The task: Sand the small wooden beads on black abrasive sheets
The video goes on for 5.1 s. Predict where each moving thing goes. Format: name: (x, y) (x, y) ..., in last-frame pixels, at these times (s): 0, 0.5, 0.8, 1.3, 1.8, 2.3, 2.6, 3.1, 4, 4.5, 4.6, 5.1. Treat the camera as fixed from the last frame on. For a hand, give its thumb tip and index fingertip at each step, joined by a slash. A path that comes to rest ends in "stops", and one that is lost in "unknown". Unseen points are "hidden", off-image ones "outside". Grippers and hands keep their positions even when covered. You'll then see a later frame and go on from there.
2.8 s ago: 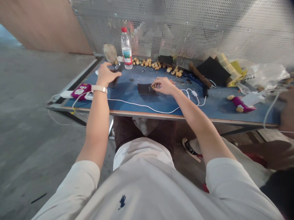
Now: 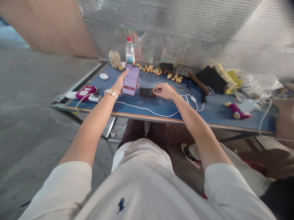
black smartphone: (131, 79) (130, 79) (130, 79) (131, 79) (131, 79) (115, 83) (113, 87) stops
small black abrasive sheet: (147, 92) (147, 92) (147, 92) (147, 92) (147, 92) (147, 92) (147, 92) (150, 94) (152, 95) (153, 94) (155, 93) (157, 92)
small wooden bead: (154, 92) (154, 92) (154, 91) (154, 92) (154, 92) (154, 92) (153, 92) (153, 92) (169, 107) (167, 103) (165, 103) (163, 100)
left hand: (129, 64)/(139, 75) (126, 63)/(138, 75) (125, 62)/(138, 75) (129, 62)/(138, 76) (130, 64)/(136, 75) (128, 82)/(115, 77) (138, 84)/(129, 75) (152, 100)/(152, 86) (154, 100)/(153, 88) (155, 99)/(154, 87) (156, 99)/(158, 87) (157, 99)/(160, 90)
right hand: (154, 93)/(153, 93) (154, 93)/(153, 92) (155, 94)/(153, 92) (155, 93)/(156, 92) (155, 94)/(158, 94) (154, 93)/(157, 94) (153, 93)/(155, 94) (155, 94)/(155, 94) (167, 106)/(165, 102) (163, 108)/(164, 102) (163, 108)/(164, 103) (160, 103)/(162, 98)

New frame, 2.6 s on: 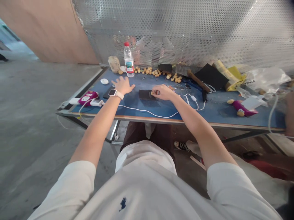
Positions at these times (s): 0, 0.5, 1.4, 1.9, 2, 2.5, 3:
small black abrasive sheet: (147, 95) (150, 96) (152, 96) (152, 95) (154, 94) (156, 94) (156, 93)
small wooden bead: (152, 94) (152, 93) (169, 107) (166, 104) (165, 104) (162, 101) (157, 98)
left hand: (137, 87)/(128, 79) (151, 101)/(151, 88) (153, 101)/(152, 90) (154, 100)/(154, 89) (155, 100)/(157, 88) (156, 100)/(159, 91) (156, 100)/(158, 92)
right hand: (153, 94)/(154, 96) (154, 95)/(155, 96) (167, 107)/(165, 103) (163, 108)/(164, 103) (163, 109)/(163, 104) (159, 104)/(162, 99) (154, 101)/(159, 97)

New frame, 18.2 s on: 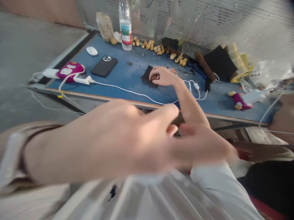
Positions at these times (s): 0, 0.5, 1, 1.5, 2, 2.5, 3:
small black abrasive sheet: (149, 76) (149, 76) (149, 76) (149, 76) (151, 79) (150, 82) (150, 82)
left hand: (142, 135)/(156, 129) (151, 69)/(157, 56) (152, 73)/(160, 53) (152, 72)/(161, 55) (149, 82)/(151, 73) (148, 88)/(150, 77) (149, 88)/(150, 77)

